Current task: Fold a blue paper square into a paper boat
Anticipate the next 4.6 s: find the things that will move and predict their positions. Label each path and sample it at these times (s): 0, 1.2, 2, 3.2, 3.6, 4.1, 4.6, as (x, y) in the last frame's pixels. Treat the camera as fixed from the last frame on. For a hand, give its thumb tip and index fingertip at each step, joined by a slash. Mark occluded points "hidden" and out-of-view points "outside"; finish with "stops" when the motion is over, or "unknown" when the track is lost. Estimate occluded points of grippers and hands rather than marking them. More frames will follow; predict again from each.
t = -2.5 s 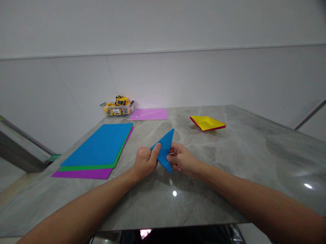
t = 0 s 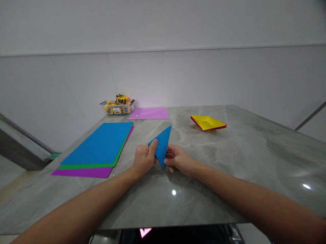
folded blue origami paper: (162, 145) (164, 145) (164, 145) (165, 152) (167, 155) (165, 157) (167, 152)
left hand: (156, 140)/(155, 162) (158, 140)/(157, 163) (158, 139)/(157, 163) (164, 145)/(163, 147) (168, 150)/(165, 151) (166, 150)/(165, 151) (173, 159)/(170, 140)
right hand: (164, 164)/(162, 156) (165, 163)/(163, 155) (168, 156)/(170, 153) (170, 158)/(175, 167) (167, 155)/(175, 164) (167, 145)/(174, 160) (167, 143)/(173, 155)

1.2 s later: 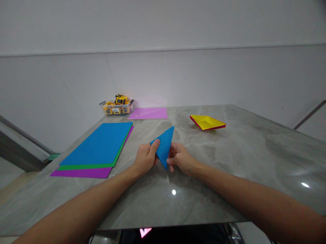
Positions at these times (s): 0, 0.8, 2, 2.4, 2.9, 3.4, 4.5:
folded blue origami paper: (164, 145) (164, 145) (165, 152) (167, 155) (165, 157) (167, 152) (163, 153)
left hand: (158, 141)/(157, 163) (158, 139)/(157, 163) (164, 145)/(163, 148) (168, 150)/(165, 151) (166, 150)/(165, 151) (173, 159)/(170, 140) (162, 157)/(171, 143)
right hand: (165, 163)/(163, 155) (168, 156)/(170, 153) (170, 158)/(175, 168) (167, 155)/(175, 164) (167, 146)/(174, 160) (167, 144)/(173, 155) (167, 150)/(162, 139)

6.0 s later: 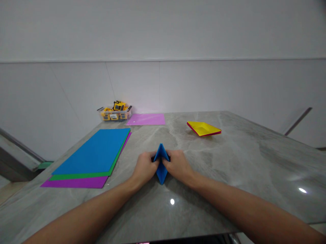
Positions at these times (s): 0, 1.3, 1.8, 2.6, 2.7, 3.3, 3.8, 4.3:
folded blue origami paper: (161, 163) (165, 163) (167, 163) (168, 164) (169, 164) (169, 164) (170, 163) (159, 151)
left hand: (159, 160)/(163, 164) (165, 154)/(166, 143) (167, 158)/(167, 145) (166, 153)/(170, 155) (166, 155)/(172, 157) (176, 176)/(174, 156) (177, 173)/(172, 159) (167, 155)/(163, 152)
right hand: (164, 158)/(160, 161) (163, 160)/(157, 152) (162, 158)/(160, 154) (162, 158)/(162, 164) (162, 159)/(160, 159) (167, 153)/(163, 149) (166, 154)/(164, 148) (162, 153)/(162, 157)

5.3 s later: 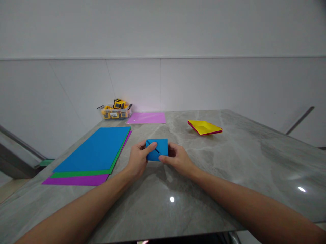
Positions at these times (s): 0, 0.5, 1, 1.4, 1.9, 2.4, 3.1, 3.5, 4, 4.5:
folded blue origami paper: (157, 150) (157, 152) (155, 165) (154, 167) (154, 175) (155, 170) (162, 148) (162, 144) (161, 147) (159, 149)
left hand: (158, 144)/(156, 146) (157, 144)/(155, 148) (156, 142)/(148, 155) (157, 143)/(150, 160) (161, 145)/(152, 165) (155, 140)/(151, 158) (159, 148)/(157, 155) (162, 151)/(159, 159) (163, 157)/(159, 169) (163, 155)/(157, 167)

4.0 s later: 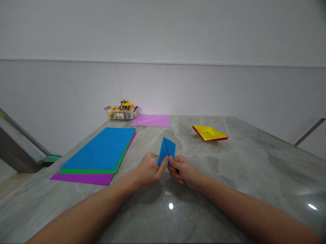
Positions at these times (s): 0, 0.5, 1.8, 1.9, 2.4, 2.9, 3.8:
folded blue origami paper: (167, 150) (164, 153) (168, 158) (166, 157) (162, 172) (162, 171) (164, 157)
left hand: (168, 160)/(164, 172) (169, 158)/(161, 170) (167, 160)/(169, 163) (167, 158)/(163, 166) (169, 148)/(157, 161) (163, 145)/(154, 160) (163, 145)/(157, 155)
right hand: (168, 156)/(174, 172) (167, 164)/(173, 176) (164, 164)/(172, 172) (164, 164)/(174, 174) (159, 187)/(175, 193) (159, 176)/(170, 187) (163, 164)/(168, 180)

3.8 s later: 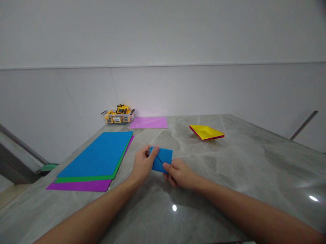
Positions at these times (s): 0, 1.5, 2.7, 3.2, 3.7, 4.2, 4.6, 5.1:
folded blue origami paper: (161, 159) (163, 162) (163, 163) (163, 163) (164, 166) (164, 166) (161, 163) (162, 162)
left hand: (160, 147)/(155, 158) (162, 154)/(162, 156) (167, 159)/(167, 157) (166, 158)/(166, 157) (165, 156)/(166, 155) (161, 153)/(161, 151) (154, 147)/(155, 150) (160, 153)/(159, 153)
right hand: (161, 166)/(167, 182) (169, 158)/(174, 168) (170, 157)/(168, 158) (169, 156)/(168, 157) (169, 155)/(168, 156) (172, 152)/(171, 154) (176, 153)/(170, 155) (166, 163)/(170, 161)

